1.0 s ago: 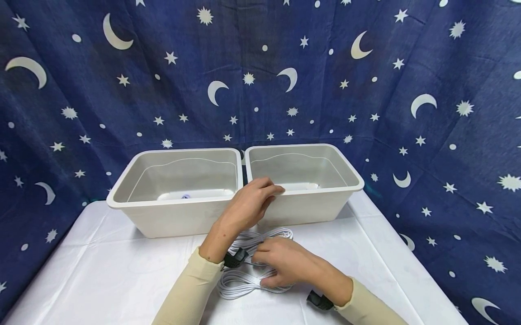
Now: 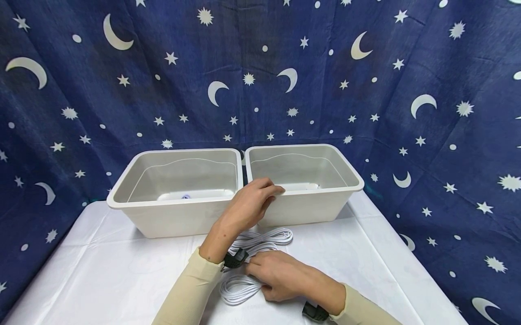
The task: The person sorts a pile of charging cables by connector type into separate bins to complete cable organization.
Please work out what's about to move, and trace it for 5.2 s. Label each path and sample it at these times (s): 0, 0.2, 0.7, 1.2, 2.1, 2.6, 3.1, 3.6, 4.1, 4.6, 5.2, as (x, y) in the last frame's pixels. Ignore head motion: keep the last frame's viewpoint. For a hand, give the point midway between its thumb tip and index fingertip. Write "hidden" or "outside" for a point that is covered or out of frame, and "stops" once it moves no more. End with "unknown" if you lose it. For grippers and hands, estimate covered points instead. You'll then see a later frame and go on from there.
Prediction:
coiled white charging cable: (258, 283) (259, 284) (265, 282) (275, 268) (289, 247) (299, 228) (305, 205) (309, 188) (311, 185) (292, 187) hidden
right hand: (261, 284) (262, 283) (269, 281) (280, 270) (292, 250) (300, 227) (309, 206) (314, 189) (317, 183) (320, 185) (308, 194)

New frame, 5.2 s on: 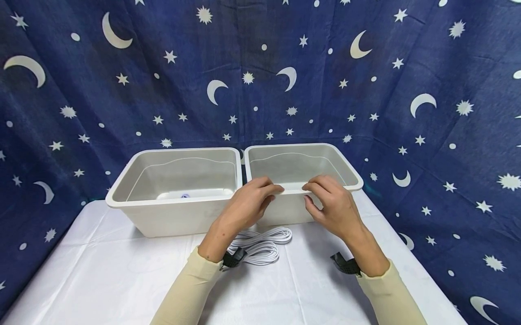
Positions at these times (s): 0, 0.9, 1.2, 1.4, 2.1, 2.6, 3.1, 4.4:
right hand: (308, 193) (286, 215) (279, 224) (274, 229) (259, 249) (253, 261) (251, 271) (255, 268)

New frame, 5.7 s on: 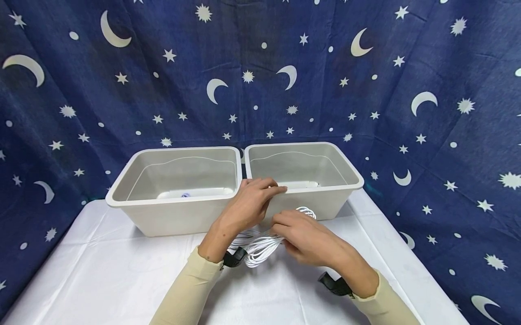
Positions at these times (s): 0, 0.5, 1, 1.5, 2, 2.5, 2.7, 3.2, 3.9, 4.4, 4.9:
coiled white charging cable: (281, 237) (288, 229) (297, 216) (303, 198) (311, 185) (313, 181) (311, 181) hidden hidden hidden hidden
right hand: (282, 240) (290, 230) (298, 215) (303, 198) (314, 184) (316, 179) (316, 179) (310, 184) (291, 201) (279, 216) (267, 229)

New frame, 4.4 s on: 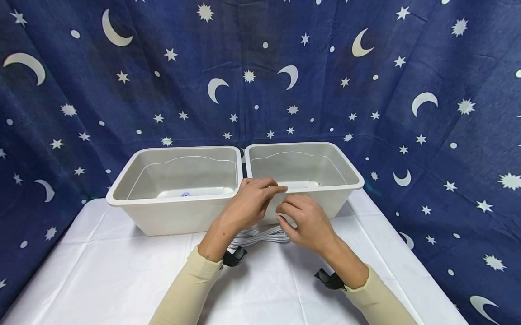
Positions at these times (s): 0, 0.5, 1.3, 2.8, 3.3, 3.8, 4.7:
coiled white charging cable: (260, 236) (260, 236) (262, 236) (276, 243) (284, 239) (291, 232) (319, 208)
right hand: (279, 215) (268, 229) (263, 240) (279, 244) (289, 239) (297, 232) (322, 207)

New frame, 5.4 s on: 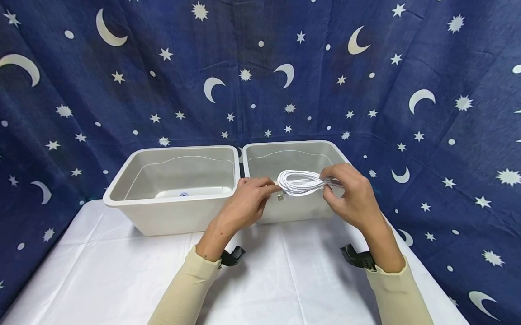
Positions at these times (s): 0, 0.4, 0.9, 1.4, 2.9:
coiled white charging cable: (320, 181) (313, 179) (306, 182) hidden hidden
left hand: (276, 194) (277, 194) (278, 193) (277, 192) (270, 206)
right hand: (327, 183) (319, 179) (317, 179) (318, 182) (311, 204)

